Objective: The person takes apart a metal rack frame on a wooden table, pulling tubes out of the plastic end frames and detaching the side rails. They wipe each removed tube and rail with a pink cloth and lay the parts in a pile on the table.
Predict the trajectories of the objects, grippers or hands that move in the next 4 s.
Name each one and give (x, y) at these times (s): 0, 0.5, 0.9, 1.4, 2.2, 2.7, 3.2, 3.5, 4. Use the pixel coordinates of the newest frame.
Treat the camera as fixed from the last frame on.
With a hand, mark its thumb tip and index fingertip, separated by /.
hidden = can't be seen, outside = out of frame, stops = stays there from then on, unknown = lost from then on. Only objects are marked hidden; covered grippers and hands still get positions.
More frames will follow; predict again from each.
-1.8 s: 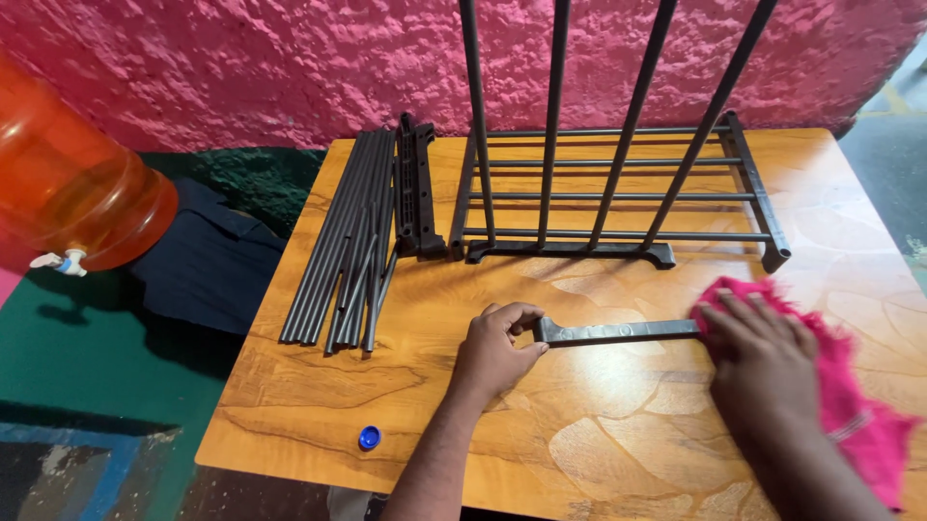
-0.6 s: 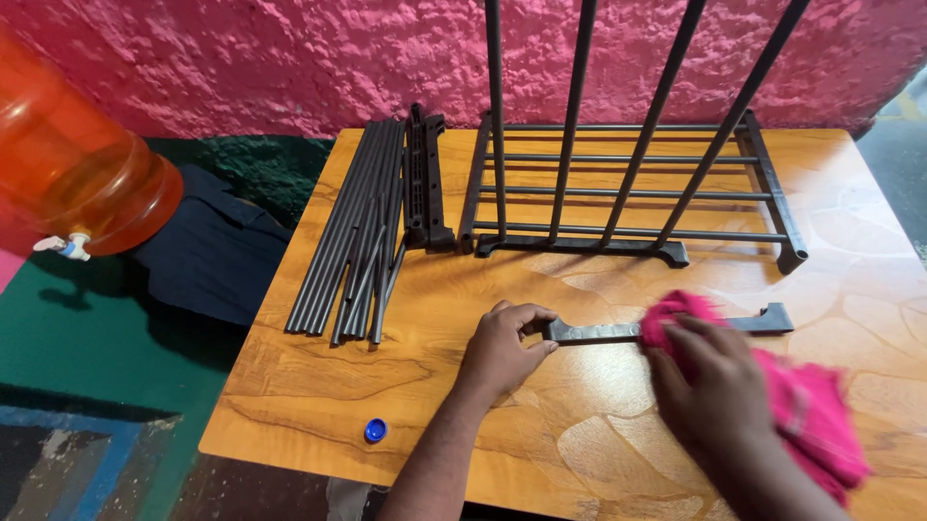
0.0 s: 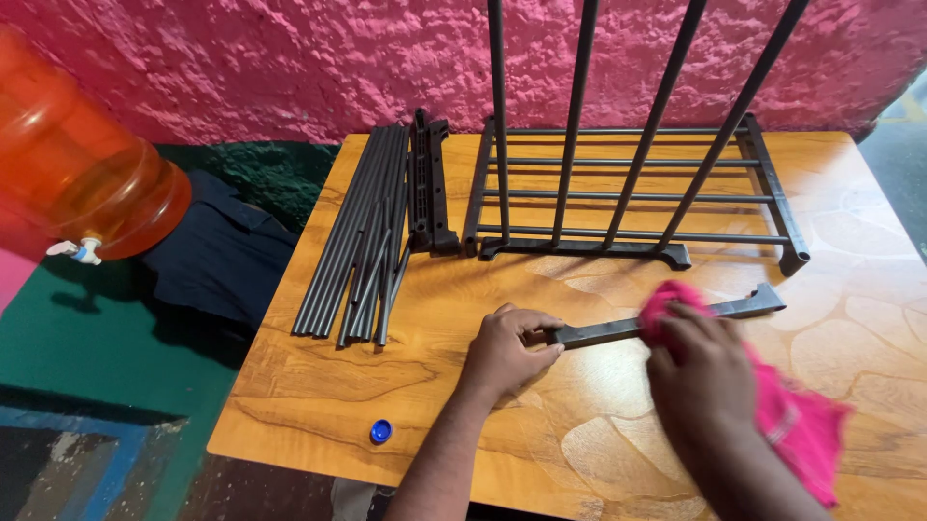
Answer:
pink cloth: (762, 388) (729, 380) (682, 386) (673, 380) (841, 371) (823, 390) (837, 394) (667, 378) (709, 387)
black plastic end rail with holes: (663, 323) (676, 320) (676, 320) (660, 323) (654, 279) (644, 272) (656, 322) (664, 325) (657, 319)
left hand: (561, 351)/(559, 327) (565, 335)/(569, 327) (560, 350)/(561, 327) (554, 349)/(564, 339) (537, 316)/(538, 311) (536, 315)/(536, 306) (543, 316)/(542, 294) (548, 340)/(551, 310) (546, 333)/(543, 314)
right hand: (661, 350)/(662, 325) (626, 366)/(628, 341) (571, 356)/(575, 321) (557, 367)/(554, 321) (808, 323)/(852, 319) (771, 373)/(740, 342) (798, 365)/(822, 329) (585, 360)/(581, 310) (632, 350)/(626, 306)

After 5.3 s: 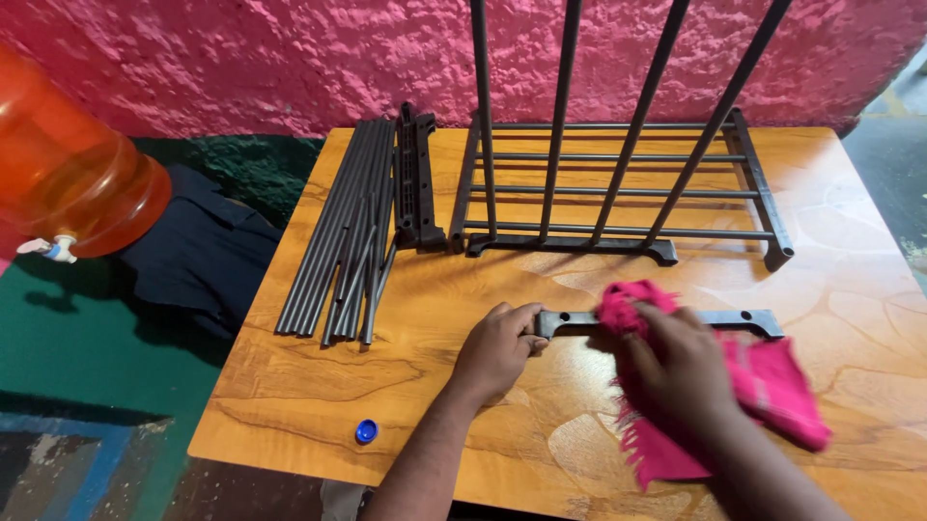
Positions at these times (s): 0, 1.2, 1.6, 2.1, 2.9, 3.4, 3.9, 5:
pink cloth: (724, 379) (672, 321) (710, 331) (747, 334) (856, 373) outside stops
black plastic end rail with holes: (659, 320) (646, 299) (637, 288) (637, 293) (637, 298) (630, 297) (628, 296) (693, 230)
left hand: (538, 338)/(542, 307) (534, 331)/(535, 289) (538, 324)/(531, 293) (533, 326)/(534, 297) (523, 319)/(527, 289) (515, 311)/(524, 276) (500, 230)/(472, 189) (560, 242)/(541, 221)
right hand: (628, 338)/(631, 315) (594, 358)/(592, 322) (643, 338)/(636, 316) (686, 322)/(698, 276) (751, 301)/(747, 293) (701, 305)/(707, 277) (703, 310)/(704, 285) (710, 299)/(714, 277)

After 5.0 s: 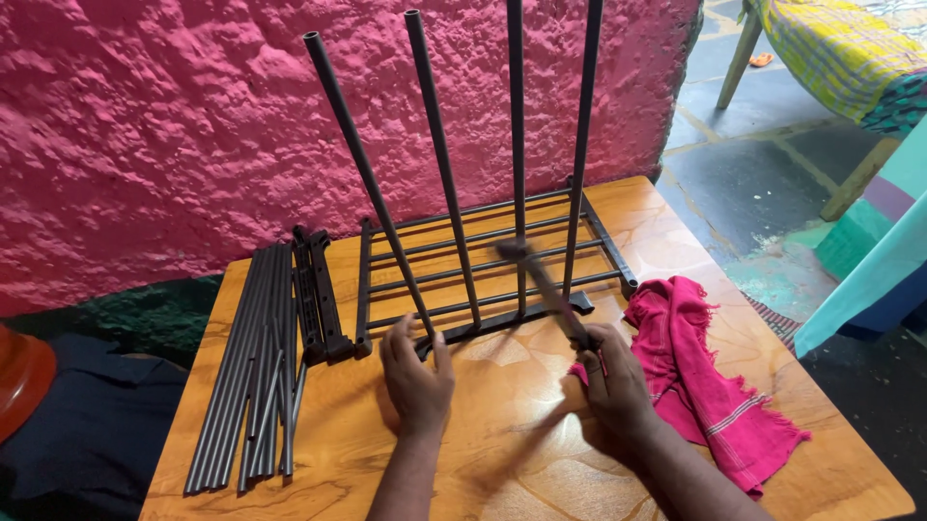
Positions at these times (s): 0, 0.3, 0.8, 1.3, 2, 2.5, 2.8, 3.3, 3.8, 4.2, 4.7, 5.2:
black plastic end rail with holes: (550, 294) (626, 295) (607, 286) (663, 228) (628, 200) (616, 240) (601, 254) (582, 146) outside outside outside outside
rack section of four tubes in an end rail: (484, 191) (484, 191) (484, 191) (484, 191) (484, 191) (484, 191) (484, 191) (484, 191) (480, 209) stops
left hand: (443, 334)/(422, 320) (543, 395)/(522, 352) (552, 405)/(531, 363) (477, 347)/(449, 325) (409, 299)/(392, 285) (576, 396)/(565, 337) (543, 365)/(521, 329) (377, 248)/(360, 225) (391, 215)/(379, 203) (387, 216)/(387, 212) (389, 217)/(388, 220) (362, 70)/outside
right hand: (582, 350)/(579, 329) (571, 353)/(566, 342) (565, 350)/(556, 329) (641, 293)/(640, 256) (648, 268)/(646, 222) (593, 316)/(639, 227) (576, 327)/(594, 247) (561, 152)/(528, 133) outside outside outside (419, 9)/(396, 7)

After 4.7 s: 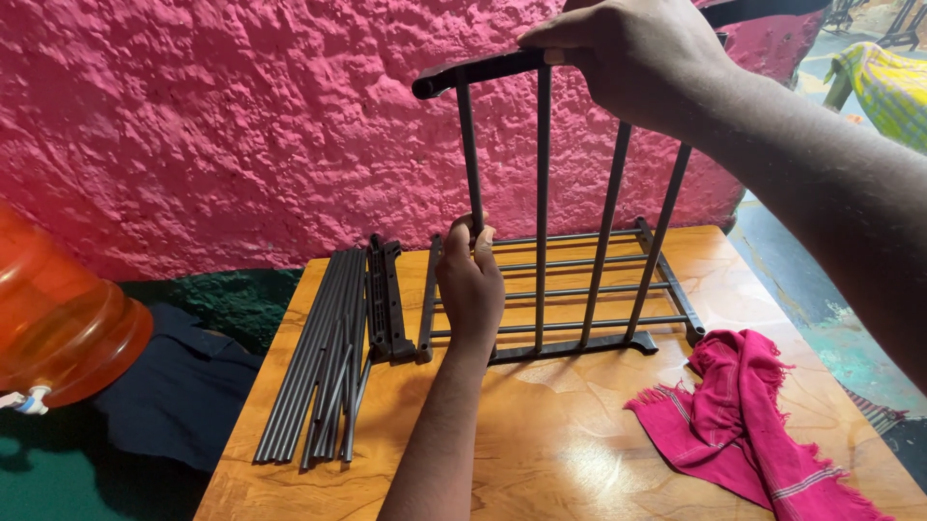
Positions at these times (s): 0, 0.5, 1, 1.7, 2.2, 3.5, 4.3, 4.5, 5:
black plastic end rail with holes: (611, 41) (611, 48) (622, 38) (624, 43) (623, 43) (626, 59) (619, 62) stops
left hand: (487, 230)/(484, 232) (495, 101)/(457, 27) (503, 77)/(486, 71) (508, 78)/(489, 73) (511, 83)/(492, 72) (522, 89)/(497, 78) (553, 107)/(490, 78) (550, 97)/(487, 81) (548, 99)/(487, 85)
right hand: (570, 46)/(530, 39) (556, 54)/(536, 51) (592, 64)/(603, 34) (547, 118)/(569, 100) (548, 121)/(568, 94) (547, 120)/(572, 103) (562, 148)/(579, 57) (601, 143)/(633, 86) (620, 118)/(661, 81)

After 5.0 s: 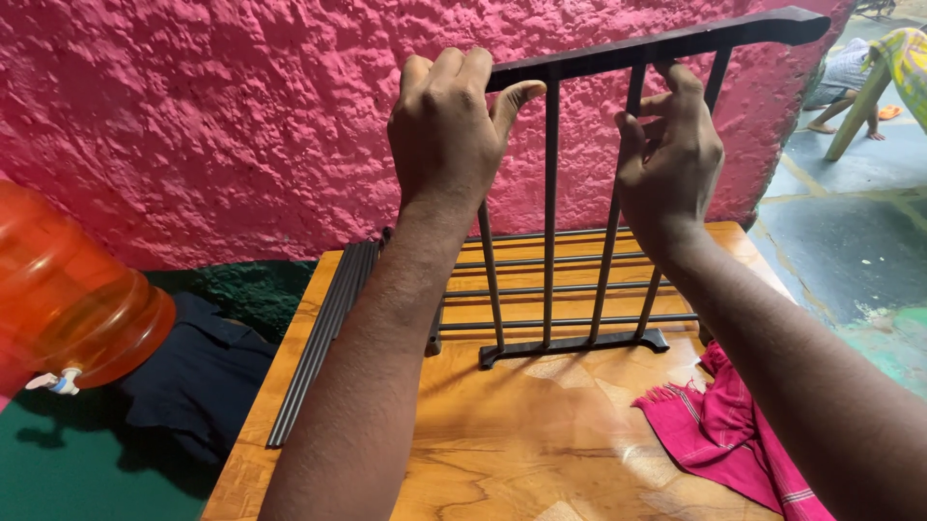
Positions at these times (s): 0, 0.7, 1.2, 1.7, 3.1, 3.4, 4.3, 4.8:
black plastic end rail with holes: (613, 55) (596, 40) (600, 43) (604, 50) (600, 57) (600, 59) (596, 41) (596, 42)
left hand: (544, 91)/(483, 78) (522, 87)/(457, 76) (530, 90)/(469, 76) (532, 92)/(471, 74) (533, 91)/(468, 80) (532, 92)/(467, 78) (522, 85)/(455, 70) (523, 88)/(462, 73)
right hand: (622, 109)/(664, 70) (614, 115)/(665, 52) (614, 114)/(637, 79) (619, 118)/(679, 17) (699, 87)/(735, 66) (691, 92)/(737, 67) (697, 91)/(720, 62) (690, 97)/(773, 39)

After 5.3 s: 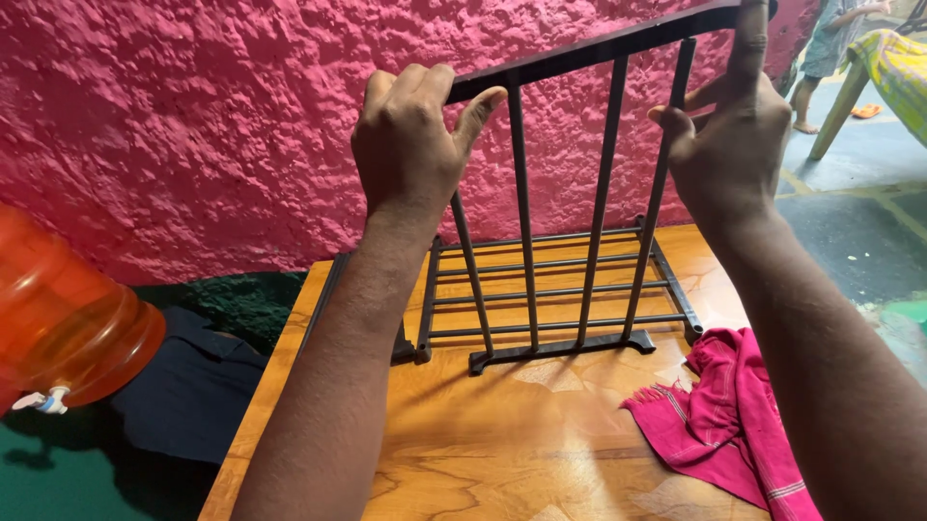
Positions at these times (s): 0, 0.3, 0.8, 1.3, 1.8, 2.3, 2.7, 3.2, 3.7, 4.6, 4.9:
left hand: (505, 101)/(444, 80) (505, 104)/(445, 76) (530, 104)/(428, 73) (643, 76)/(560, 35) (618, 65)/(561, 37) (622, 69)/(572, 38) (628, 67)/(570, 39) (603, 76)/(568, 39) (614, 70)/(576, 38) (629, 85)/(588, 41) (627, 132)/(590, 39)
right hand: (656, 105)/outside (660, 102)/(728, 17) (665, 96)/(729, 19) (665, 100)/(726, 10) (661, 105)/(727, 15) (657, 101)/(724, 16) (654, 102)/(724, 15) (657, 104)/(721, 25) (678, 97)/(735, 27) (680, 96)/(743, 46) (677, 99)/(746, 53)

